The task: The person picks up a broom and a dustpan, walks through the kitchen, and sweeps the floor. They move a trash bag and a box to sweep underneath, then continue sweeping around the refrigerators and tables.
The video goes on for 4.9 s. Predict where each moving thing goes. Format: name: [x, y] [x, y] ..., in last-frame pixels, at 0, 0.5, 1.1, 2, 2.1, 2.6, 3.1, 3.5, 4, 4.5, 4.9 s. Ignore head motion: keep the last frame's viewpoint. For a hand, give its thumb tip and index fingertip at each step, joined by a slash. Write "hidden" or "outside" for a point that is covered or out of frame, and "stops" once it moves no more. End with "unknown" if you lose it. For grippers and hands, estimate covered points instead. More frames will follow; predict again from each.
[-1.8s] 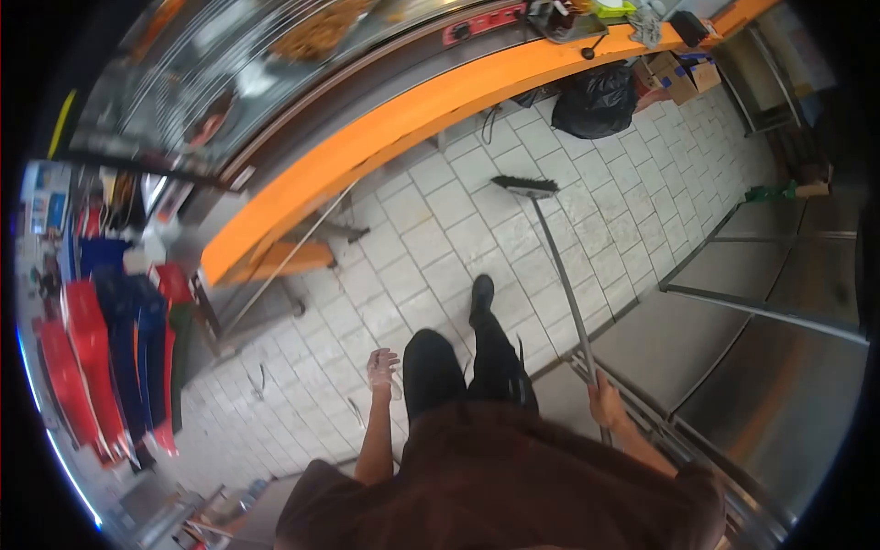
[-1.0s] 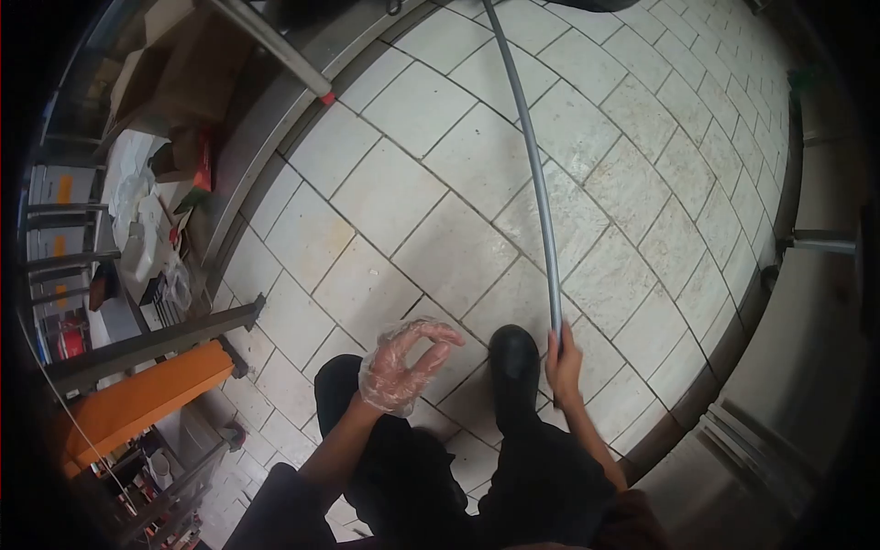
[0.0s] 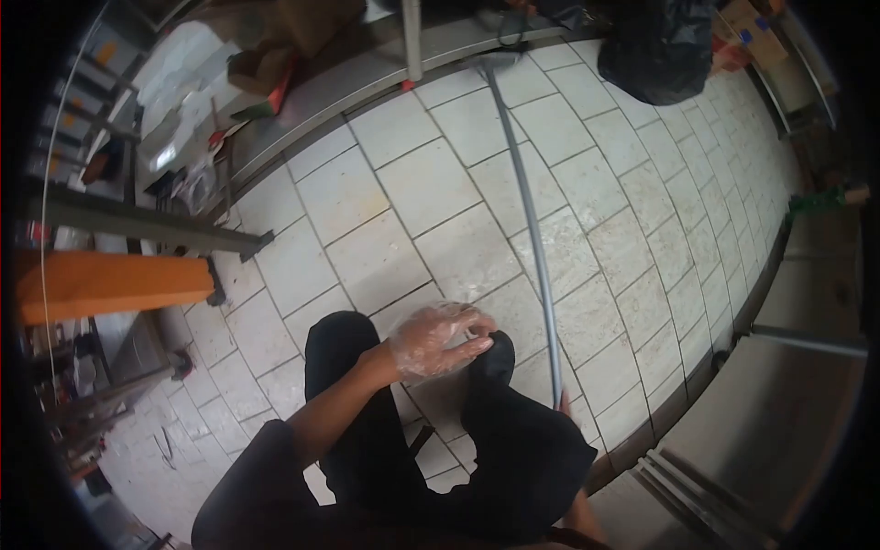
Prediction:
broom with grey handle and black bristles: [528, 199] [531, 129] [639, 323] [362, 169] [377, 192] [440, 384] [304, 192] [432, 296] [357, 231] [318, 186] [501, 230]
left hand: [486, 343]/[488, 329] [483, 361]/[485, 349] [400, 532]/[410, 524] [270, 527]/[284, 526] [270, 534]/[285, 532] outside [274, 536]/[294, 536] outside/[310, 543] [333, 538]/[359, 533] [369, 544]/[383, 529] outside/[412, 545]
right hand: [557, 405]/[565, 386] [611, 247]/[609, 227] outside/[733, 541] [377, 302]/[385, 271] [412, 362]/[416, 330] outside [362, 269]/[355, 245] [613, 499]/[609, 475] [508, 355]/[496, 332] [444, 223]/[420, 203] [777, 346]/[764, 326]

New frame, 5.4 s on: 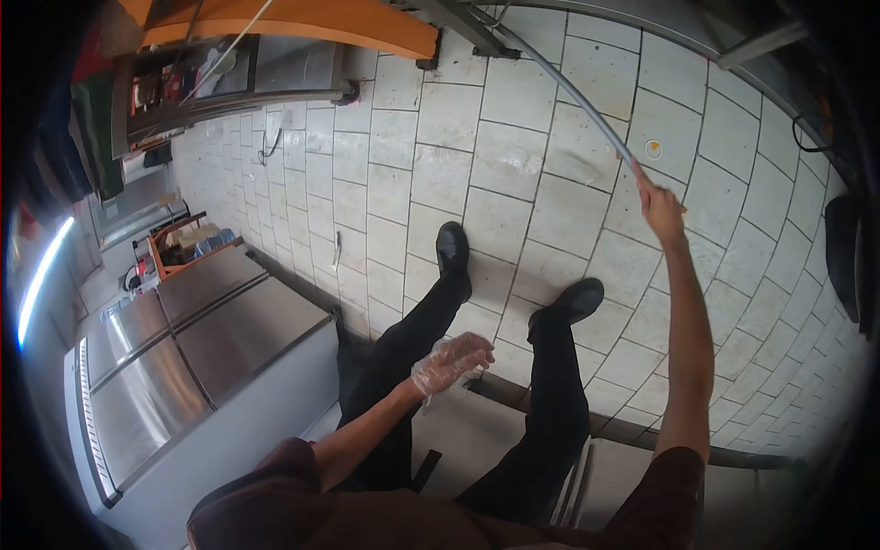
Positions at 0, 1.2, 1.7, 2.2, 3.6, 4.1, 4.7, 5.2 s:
broom with grey handle and black bristles: [571, 89] [634, 135] [620, 144] [569, 71] [693, 507] [142, 356] hidden hidden
left hand: [485, 355]/[491, 352] [469, 80]/[454, 64] outside [517, 184]/[516, 171] [303, 423]/[313, 419] [296, 404]/[304, 403] [299, 431]/[316, 428] outside
right hand: [650, 196]/[644, 168] [619, 378]/[630, 367] [604, 381]/[615, 367] [630, 183]/[625, 157] [603, 534]/[619, 529] [150, 401]/[156, 401] unknown

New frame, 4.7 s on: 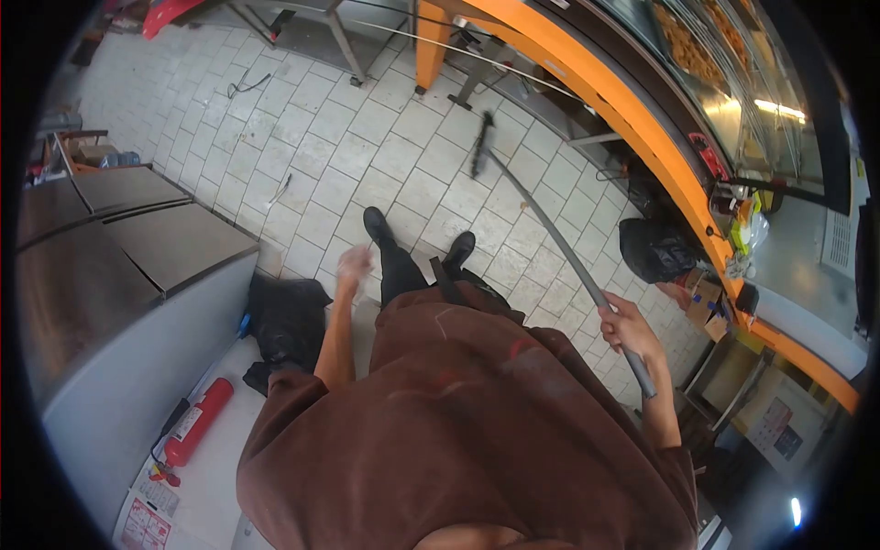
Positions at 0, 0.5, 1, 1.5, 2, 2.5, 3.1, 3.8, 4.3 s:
broom with grey handle and black bristles: [550, 230] [604, 264] [530, 222] [355, 141] [410, 216] [303, 136] [467, 173] [270, 70] [318, 31]
left hand: [371, 251]/[373, 256] [601, 286]/[602, 279] [531, 216]/[516, 219] [376, 148]/[363, 153] [452, 232]/[433, 239] [331, 139]/[319, 149] [501, 191]/[482, 199] [308, 87]/[298, 100] [368, 51]/[355, 66]
right hand: [599, 311]/[590, 296] [631, 295]/[616, 292] [535, 235]/[544, 257] [418, 165]/[405, 184] [353, 213]/[364, 237] [326, 144]/[322, 168] [425, 164]/[433, 189] [299, 48]/[289, 74] [246, 29]/[258, 44]

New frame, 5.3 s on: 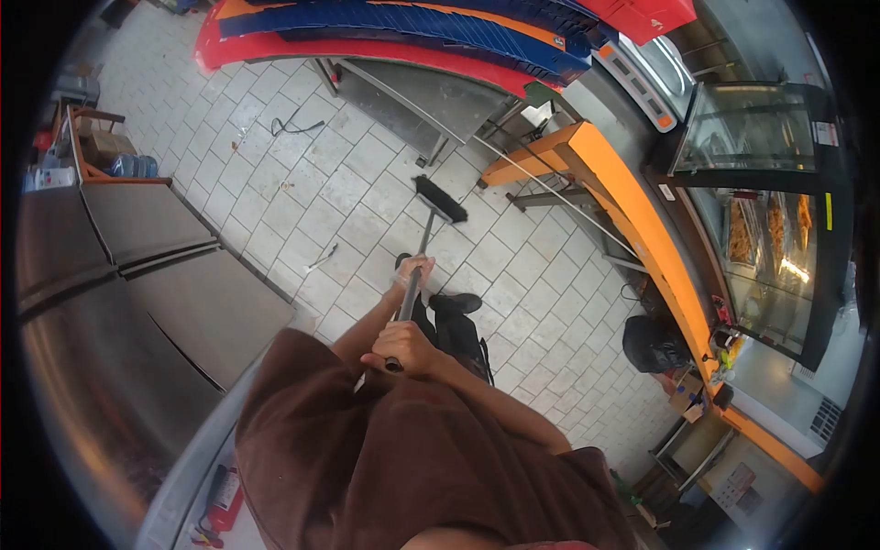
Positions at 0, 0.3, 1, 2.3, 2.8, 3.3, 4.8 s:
broom with grey handle and black bristles: [418, 268] [457, 288] [366, 196] [258, 244] [323, 268] [230, 147] [214, 276]
left hand: [433, 259]/[426, 269] [483, 277]/[467, 279] [402, 200]/[393, 202] [320, 217]/[315, 238] [343, 260]/[353, 268] [248, 125]/[256, 130] [252, 230]/[260, 236]
right hand: [368, 360]/[395, 359] [374, 371]/[402, 381] [480, 268]/[463, 284] [242, 334]/[281, 296] [274, 223]/[293, 228] [228, 172]/[244, 161] [118, 212]/[145, 223]

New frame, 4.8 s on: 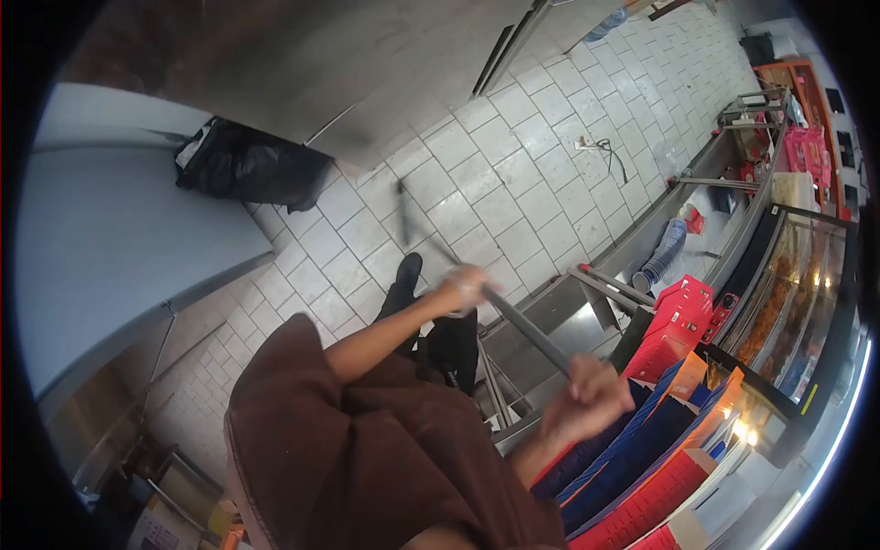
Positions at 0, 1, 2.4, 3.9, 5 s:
broom with grey handle and black bristles: [474, 283] [683, 157] [677, 109] [695, 139] [713, 200]
left hand: [494, 292]/[484, 292] [664, 178]/[649, 178] [657, 132]/[651, 134] [666, 169]/[651, 158] [659, 214]/[651, 207]
right hand: [624, 398]/[587, 396] [778, 242]/[757, 250] [757, 138]/[753, 148] [748, 135]/[737, 128] [779, 198]/[767, 188]

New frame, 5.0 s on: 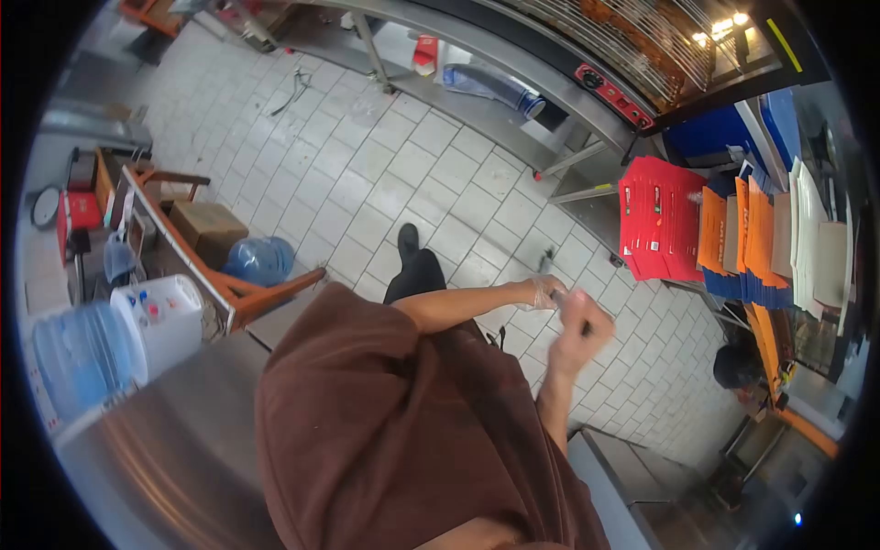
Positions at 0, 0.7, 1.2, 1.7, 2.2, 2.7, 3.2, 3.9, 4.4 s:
broom with grey handle and black bristles: [555, 294] [334, 99] [391, 148] [502, 332] [516, 324] [483, 301] [512, 263] [566, 225] [552, 228]
left hand: [563, 302]/[553, 300] [353, 115]/[345, 123] [429, 173]/[418, 179] [486, 332]/[508, 323] [323, 188]/[336, 176] [431, 141]/[442, 144] [441, 248]/[441, 242] [479, 244]/[476, 236] [482, 237]/[480, 230]
right hand: [574, 293]/[563, 313] [326, 76]/[328, 100] [458, 167]/[426, 198] [486, 357]/[481, 364] [477, 352]/[469, 352] [399, 322]/[383, 326] [442, 283]/[433, 287] [559, 228]/[554, 233] [519, 245]/[516, 249]

